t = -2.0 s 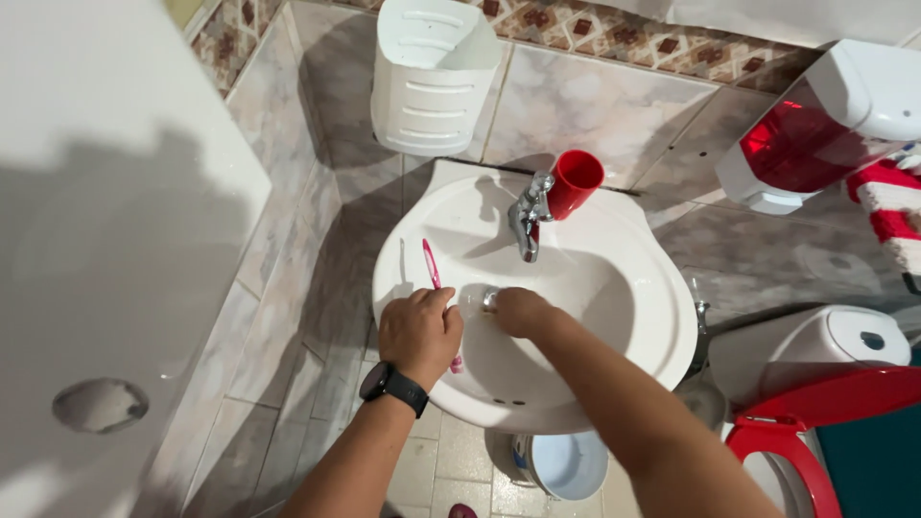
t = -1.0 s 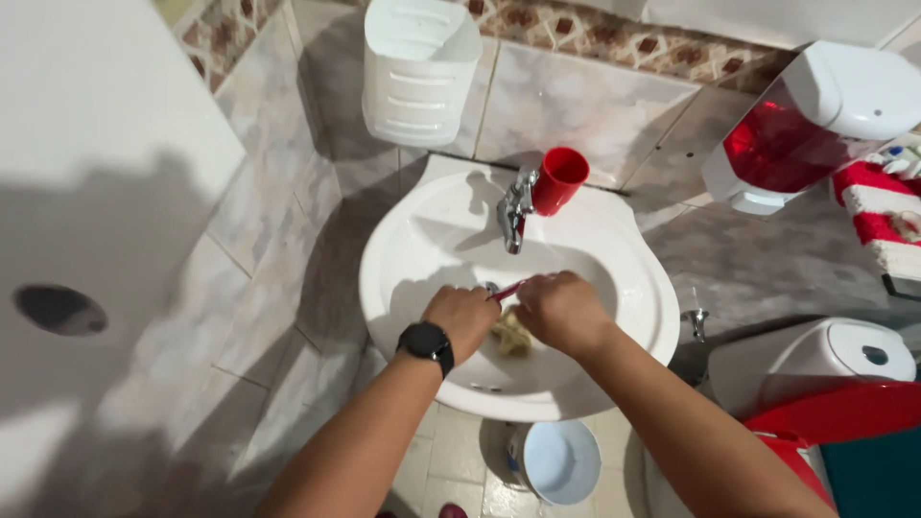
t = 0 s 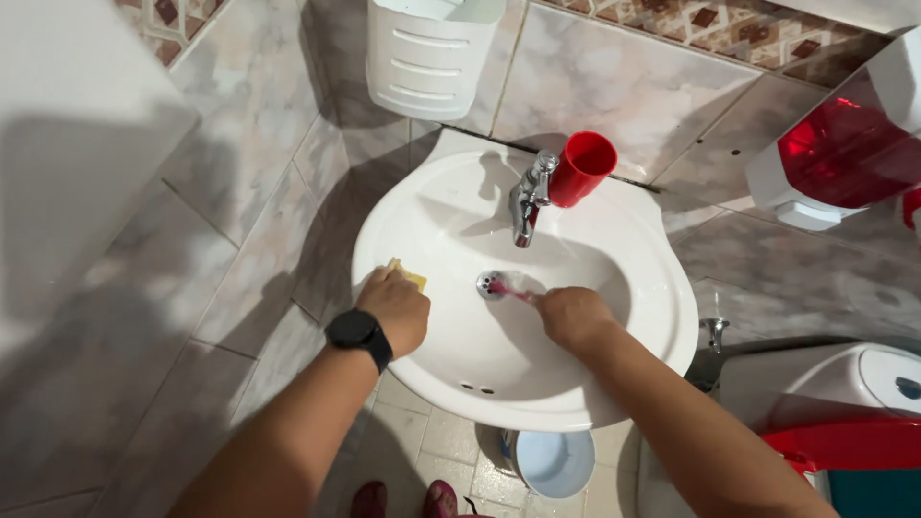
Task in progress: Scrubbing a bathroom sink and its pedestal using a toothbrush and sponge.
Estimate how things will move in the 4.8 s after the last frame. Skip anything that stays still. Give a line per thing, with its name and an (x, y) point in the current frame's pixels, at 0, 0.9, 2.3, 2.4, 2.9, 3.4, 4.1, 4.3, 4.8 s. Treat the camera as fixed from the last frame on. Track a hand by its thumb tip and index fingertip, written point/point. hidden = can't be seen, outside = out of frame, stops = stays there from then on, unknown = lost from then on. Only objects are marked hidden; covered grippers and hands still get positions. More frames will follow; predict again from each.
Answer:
yellow sponge: (407, 275) (387, 272) stops
right hand: (549, 308)/(541, 305) (515, 314)/(512, 311) (519, 303)/(511, 297) (524, 298)/(525, 294) (525, 299)/(534, 299) (550, 311)/(552, 305) (523, 299)/(535, 308) (536, 312)/(543, 315) (524, 302)/(532, 308)

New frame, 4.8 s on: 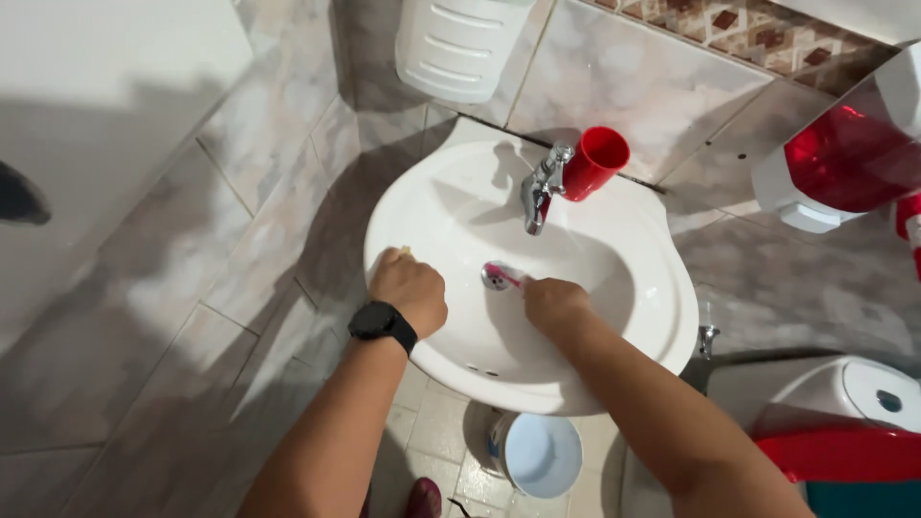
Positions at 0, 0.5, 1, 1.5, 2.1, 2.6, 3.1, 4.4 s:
right hand: (528, 293)/(535, 300) (535, 299)/(540, 296) (521, 301)/(524, 306) (529, 304)/(536, 309) (546, 294)/(548, 300) (528, 301)/(536, 313) (537, 294)/(517, 276) (531, 290)/(515, 274)

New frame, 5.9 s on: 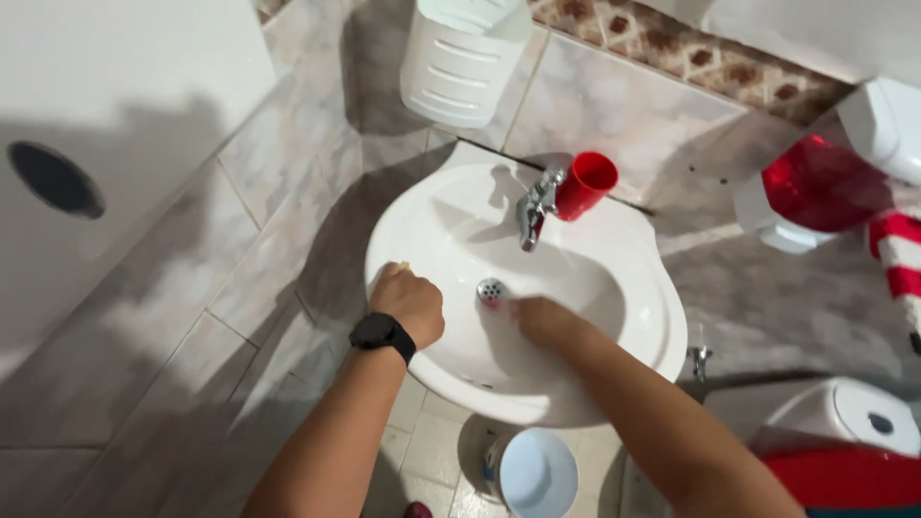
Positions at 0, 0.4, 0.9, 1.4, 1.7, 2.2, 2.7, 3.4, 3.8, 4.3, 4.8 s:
pink toothbrush: (507, 307) (541, 305) (565, 314) (497, 282) (459, 264) stops
yellow sponge: (403, 266) (411, 277) (491, 367) (490, 296) (500, 311) (516, 317) (529, 315) (546, 311) (522, 302) (489, 290) (420, 238)
white ribbed plastic container: (462, 58) (462, 58) (462, 58) (462, 58) (462, 58) (491, 56) (439, 201) (456, 267) (495, 313) (506, 324) (505, 294)
left hand: (424, 310)/(418, 319) (437, 325)/(426, 326) (484, 354)/(485, 357) (487, 284)/(494, 291) (483, 200)/(461, 132) (471, 96)/(454, 88) (417, 230)/(389, 226) (430, 297)/(414, 289) (467, 329)/(459, 328) (465, 316)/(471, 297) (370, 242)/(374, 232)
right hand: (534, 297)/(524, 283) (543, 316)/(545, 311) (559, 335)/(563, 325) (516, 290)/(506, 280) (504, 307)/(511, 287) (517, 329)/(516, 308) (491, 327)/(493, 323) (548, 299)/(557, 284) (460, 304)/(471, 296) (484, 298)/(491, 285) (396, 255)/(402, 240)

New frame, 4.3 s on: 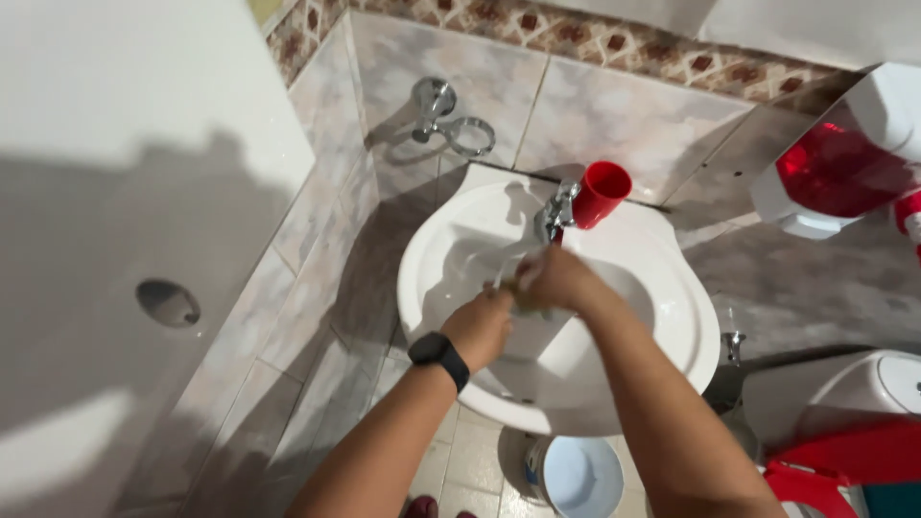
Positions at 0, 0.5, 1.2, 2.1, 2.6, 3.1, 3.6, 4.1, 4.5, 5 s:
yellow sponge: (521, 295) (446, 257) (430, 213) (464, 162) (422, 249) (521, 382) (443, 337) (583, 387) (653, 317) (606, 219)
white ribbed plastic container: (544, 324) (536, 298) stops
left hand: (506, 324)/(507, 304) (404, 271)/(403, 260) (355, 259)/(386, 251) (381, 249)/(388, 236) (371, 259)/(395, 251) (409, 314)/(402, 300) (443, 348)/(426, 325) (574, 435)/(562, 388) (627, 436)/(605, 370) (632, 435)/(600, 366)
right hand: (518, 304)/(522, 290) (427, 277)/(429, 262) (424, 229)/(418, 214) (443, 182)/(467, 154) (403, 281)/(426, 241) (495, 431)/(514, 384) (440, 372)/(454, 355) (598, 400)/(601, 378) (628, 364)/(663, 317) (601, 277)/(610, 218)

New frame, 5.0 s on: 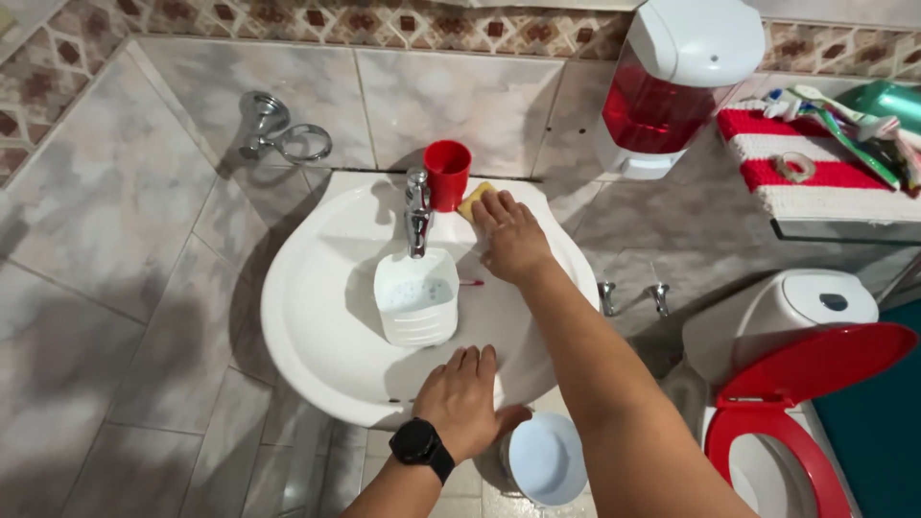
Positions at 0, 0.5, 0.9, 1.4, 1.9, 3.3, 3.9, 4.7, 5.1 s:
yellow sponge: (476, 201) (556, 240) (503, 350) (561, 378) (571, 312) (543, 219) (576, 291) (593, 307) (601, 314)
left hand: (524, 411)/(485, 349) (521, 416)/(483, 360) (490, 380)/(475, 350) (492, 413)/(477, 398) (529, 383)/(504, 336) (540, 396)/(520, 320) (558, 348)/(534, 299) (547, 343)/(522, 309) (489, 356)/(475, 326)
right hand: (488, 259)/(480, 199) (523, 288)/(570, 238) (476, 387)/(494, 353) (542, 398)/(561, 360) (544, 341)/(585, 308) (526, 247)/(530, 224) (562, 311)/(582, 280) (573, 284)/(545, 276) (592, 324)/(583, 309)

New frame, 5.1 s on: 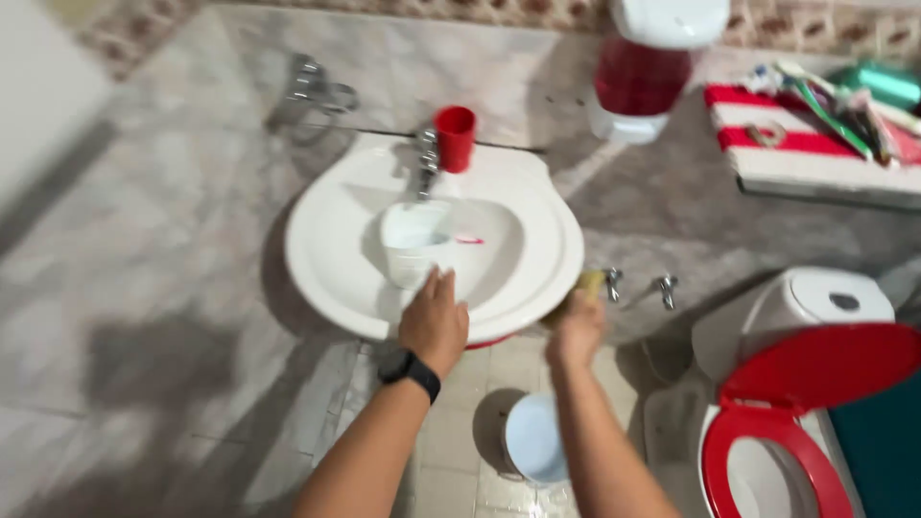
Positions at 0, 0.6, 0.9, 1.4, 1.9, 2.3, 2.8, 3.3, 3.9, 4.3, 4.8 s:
yellow sponge: (590, 283) (441, 218) (416, 251) (462, 344) (500, 421) (483, 353) (477, 314) (503, 312) (477, 285) (479, 289) (414, 319)
white ribbed plastic container: (417, 242) (425, 257) (410, 258) (457, 383) (498, 417) (472, 376) (485, 372) (478, 369) (464, 369) (455, 369) (460, 380)
left hand: (462, 306)/(452, 276) (405, 291)/(410, 286) (392, 286)/(396, 284) (419, 412)/(421, 414) (468, 442)/(467, 440) (460, 393)/(458, 393) (469, 382)/(459, 380) (460, 383)/(452, 384) (450, 386)/(442, 387) (442, 388)/(434, 389) (451, 396)/(443, 397)
right hand: (578, 292)/(573, 277) (452, 232)/(449, 213) (417, 254)/(416, 240) (477, 383)/(452, 359) (488, 411)/(483, 399) (485, 351)/(488, 346) (470, 329)/(465, 313) (495, 324)/(484, 307) (474, 305)/(477, 294) (478, 313)/(476, 292) (417, 342)/(407, 318)

